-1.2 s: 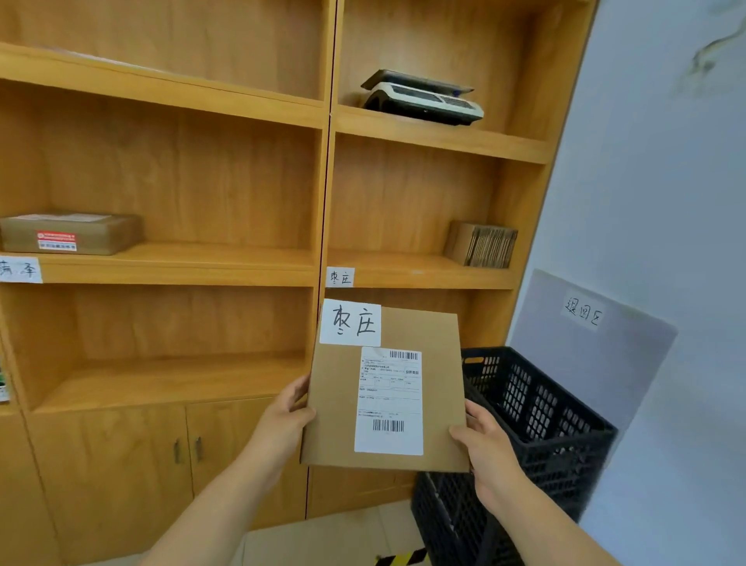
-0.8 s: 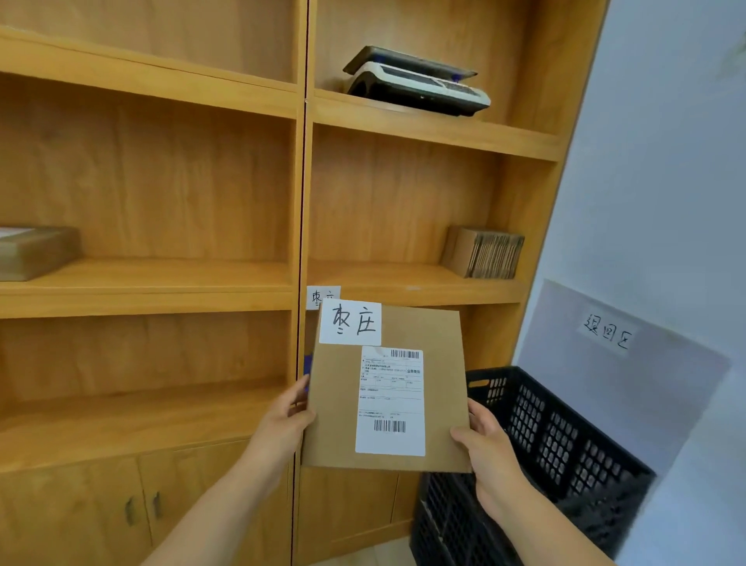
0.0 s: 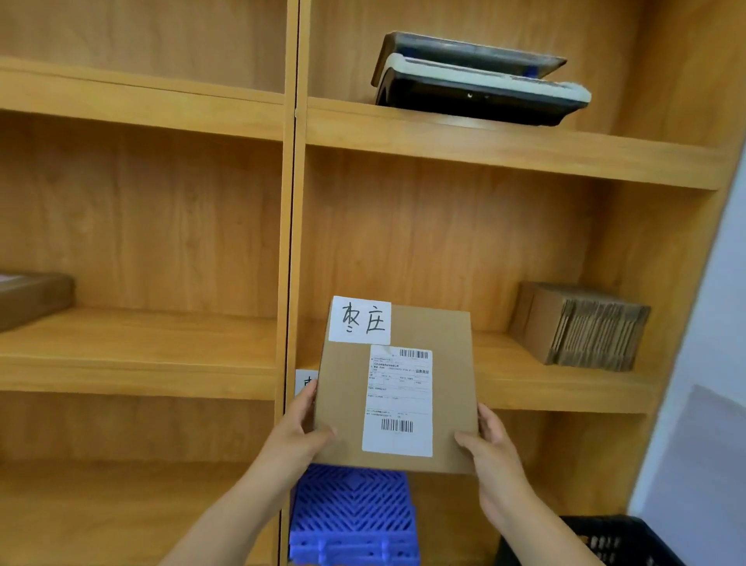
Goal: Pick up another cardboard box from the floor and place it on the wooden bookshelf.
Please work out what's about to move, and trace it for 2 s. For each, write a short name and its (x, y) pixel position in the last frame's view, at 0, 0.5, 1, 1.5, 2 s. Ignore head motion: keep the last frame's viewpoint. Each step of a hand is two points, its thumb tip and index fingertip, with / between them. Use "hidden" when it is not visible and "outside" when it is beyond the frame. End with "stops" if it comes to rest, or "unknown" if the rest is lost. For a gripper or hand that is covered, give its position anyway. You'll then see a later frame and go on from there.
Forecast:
brown cardboard box with white shipping label: (397, 387) (376, 319) (373, 313) (374, 324) (382, 326)
left hand: (337, 430)/(325, 377) (352, 369)/(329, 307) (353, 342)/(339, 300) stops
right hand: (456, 435)/(466, 399) (411, 352)/(434, 315) (394, 344)/(406, 313) (402, 339)/(403, 318) (405, 338)/(409, 315)

